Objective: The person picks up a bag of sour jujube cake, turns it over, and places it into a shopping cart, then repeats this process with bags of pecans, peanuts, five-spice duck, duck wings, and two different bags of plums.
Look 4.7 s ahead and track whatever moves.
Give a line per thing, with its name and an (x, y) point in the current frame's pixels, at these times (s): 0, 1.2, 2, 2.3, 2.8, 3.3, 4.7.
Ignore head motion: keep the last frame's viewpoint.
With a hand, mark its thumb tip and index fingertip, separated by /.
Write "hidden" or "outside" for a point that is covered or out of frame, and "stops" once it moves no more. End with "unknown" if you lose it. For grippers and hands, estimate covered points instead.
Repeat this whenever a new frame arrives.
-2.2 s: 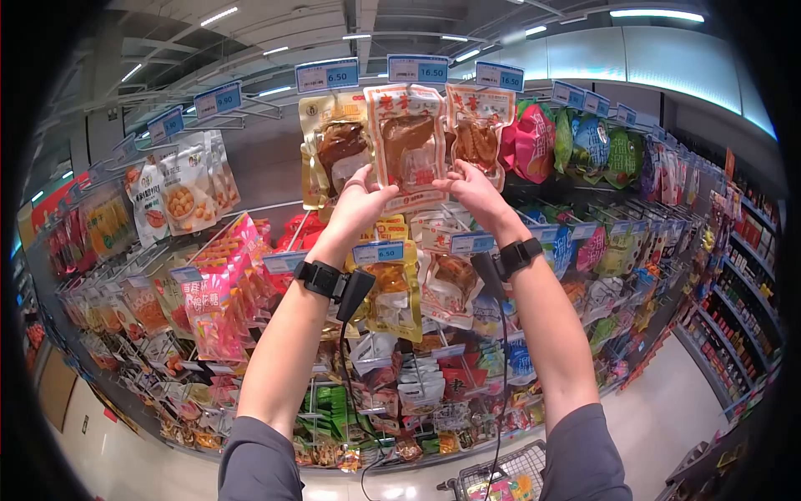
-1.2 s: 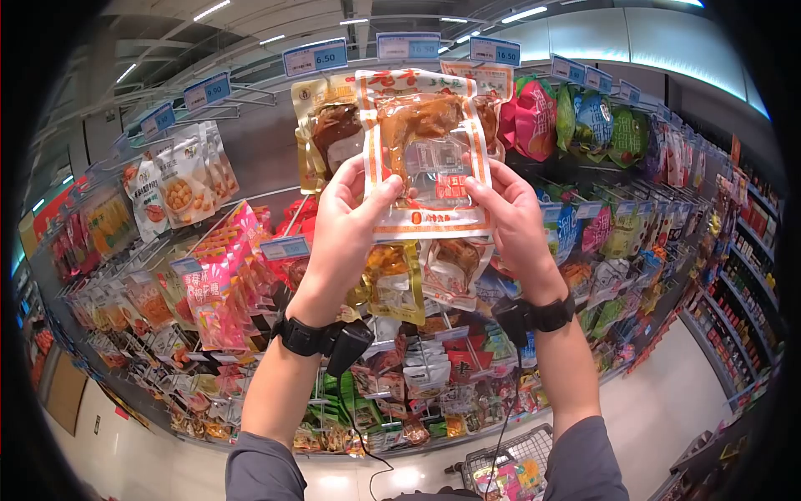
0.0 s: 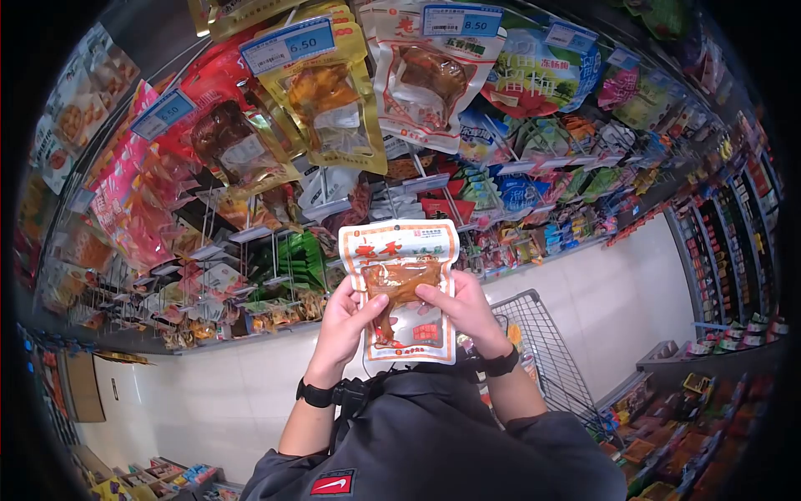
orange-bordered bag of five-spice duck leg: (403, 293) (417, 297) (418, 322) (419, 315) (418, 317) (413, 304) (409, 304)
left hand: (383, 295)/(378, 273) (399, 304)/(372, 278) (370, 311)/(389, 306) (393, 323)/(392, 304) (394, 325)/(390, 305) (408, 329)/(400, 312) (395, 317)/(384, 300)
right hand: (422, 289)/(414, 278) (453, 274)/(425, 277) (444, 307)/(428, 301) (447, 317)/(431, 303) (439, 329)/(422, 314) (433, 338)/(415, 310) (449, 293)/(442, 284)

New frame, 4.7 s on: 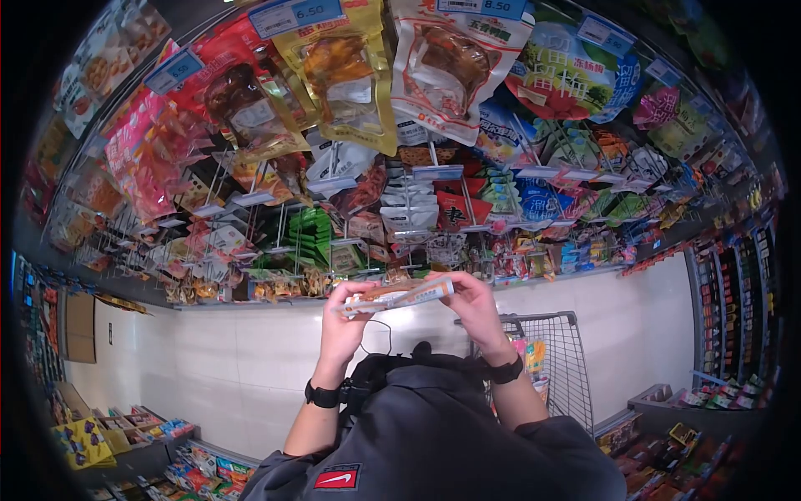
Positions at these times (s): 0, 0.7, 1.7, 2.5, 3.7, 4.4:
orange-bordered bag of five-spice duck leg: (397, 296) (394, 278) (383, 278) (379, 341) (533, 378) (528, 364)
left hand: (379, 306)/(372, 286) (366, 300)/(358, 278) (333, 299)/(346, 287) (350, 350)/(350, 334) (538, 360)/(538, 355) (529, 349)/(528, 342)
right hand: (441, 292)/(435, 281) (434, 288)/(432, 274) (448, 280)/(414, 291) (402, 366)/(438, 334) (539, 398)/(538, 398) (532, 376)/(530, 380)

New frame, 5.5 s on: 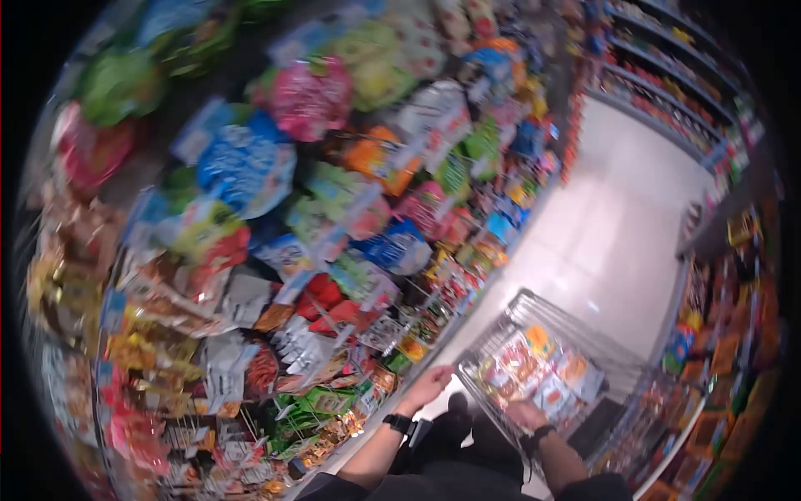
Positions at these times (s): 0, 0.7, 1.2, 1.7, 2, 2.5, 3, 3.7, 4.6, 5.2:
orange-bordered bag of duck wings: hidden (74, 206) (74, 206) (74, 206) (74, 206) (74, 206) (74, 206) (74, 206) (52, 218) (84, 303)
wire shopping cart: (569, 382) (547, 381) (555, 387) (594, 359) (620, 329) (626, 291) (597, 270) (612, 260) stops
left hand: (453, 376)/(455, 368) (331, 416)/(338, 405) (314, 416)/(321, 406) (380, 381)/(385, 370) (432, 361)/(434, 349) (442, 364)/(441, 352) (390, 377)/(391, 363) (68, 336)/(63, 305) (40, 272)/(43, 260) (87, 374)/(70, 351)
right hand: (509, 405)/(506, 407) (491, 432)/(505, 423) (500, 444)/(526, 433) (528, 402)/(551, 395) (556, 369)/(574, 367) (578, 332)/(601, 323) (552, 327)/(582, 303) (72, 277)/(65, 249) (43, 246)/(43, 224) (79, 348)/(73, 307)

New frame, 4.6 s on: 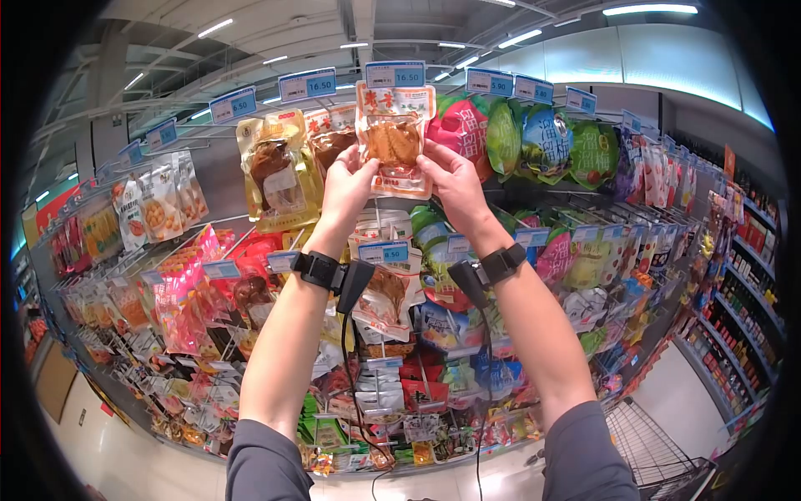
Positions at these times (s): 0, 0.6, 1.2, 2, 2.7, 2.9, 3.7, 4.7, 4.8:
orange-bordered bag of duck wings: (394, 139) (410, 233) (407, 385) (428, 398) (408, 400) stops
left hand: (379, 158)/(366, 147) (394, 275)/(379, 241) (400, 413)/(387, 389) (414, 414)/(411, 399) (387, 408)/(398, 402) (382, 405)/(393, 398) (385, 415)/(392, 407) (389, 420)/(393, 414) (373, 411)/(384, 408)
right hand: (420, 161)/(416, 144) (455, 270)/(450, 242) (445, 400)/(437, 386) (448, 413)/(435, 401) (433, 407)/(432, 386) (427, 411)/(423, 394) (425, 418)/(418, 408) (421, 423)/(409, 414) (429, 413)/(415, 408)

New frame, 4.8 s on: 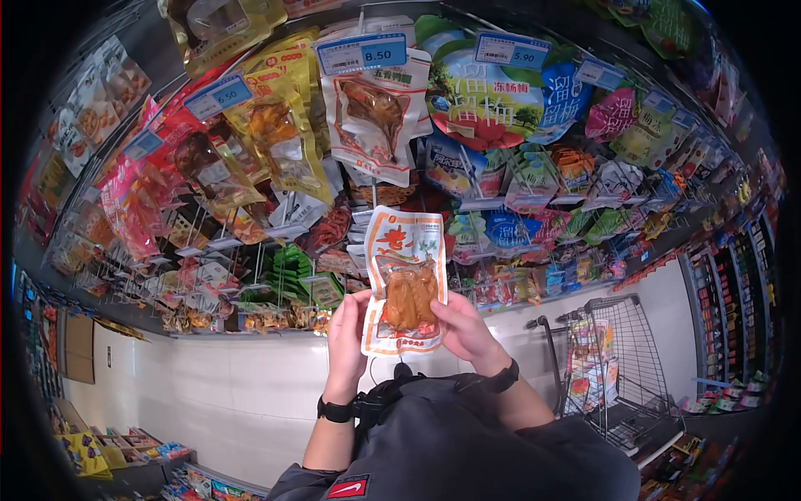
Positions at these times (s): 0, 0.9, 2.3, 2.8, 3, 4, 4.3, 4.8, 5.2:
orange-bordered bag of duck wings: (407, 283) (404, 277) (403, 294) (405, 275) (390, 292) (582, 334) (605, 342) (617, 328) (625, 318)
left hand: (357, 299)/(374, 290) (381, 301)/(367, 277) (365, 296)/(368, 286) (334, 289)/(364, 288) (332, 291)/(361, 291) (604, 343)/(605, 331) (636, 346)/(638, 336) (648, 308)/(652, 297) (643, 277)/(641, 284)
right hand: (434, 304)/(415, 292) (432, 302)/(427, 286) (436, 287)/(432, 269) (423, 295)/(421, 265) (415, 296)/(413, 262) (629, 363)/(633, 353) (642, 370)/(643, 363) (668, 327)/(661, 318) (669, 325)/(664, 317)

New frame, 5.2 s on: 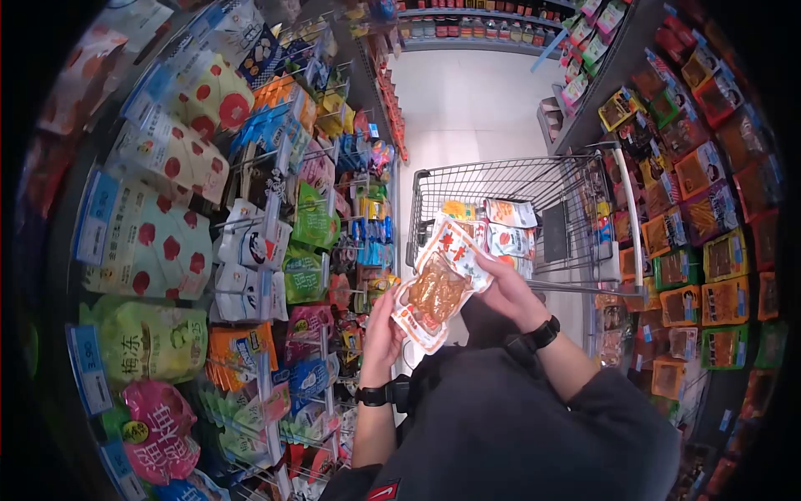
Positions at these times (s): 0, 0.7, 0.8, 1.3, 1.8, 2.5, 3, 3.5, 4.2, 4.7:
orange-bordered bag of duck wings: (441, 283) (458, 245) (460, 248) (459, 220) (459, 213) (459, 213) (459, 213) hidden hidden hidden
left hand: (387, 294)/(397, 284) (448, 238)/(443, 233) (451, 237)/(445, 232) (447, 208)/(444, 195) (460, 226)/(456, 220) (420, 419)/(408, 412) outside unknown
right hand: (482, 255)/(464, 249) (490, 232)/(488, 236) (489, 238)/(488, 242) (478, 227)/(482, 222) (480, 240)/(477, 244) (456, 370)/(451, 360) (343, 487)/(330, 478) unknown

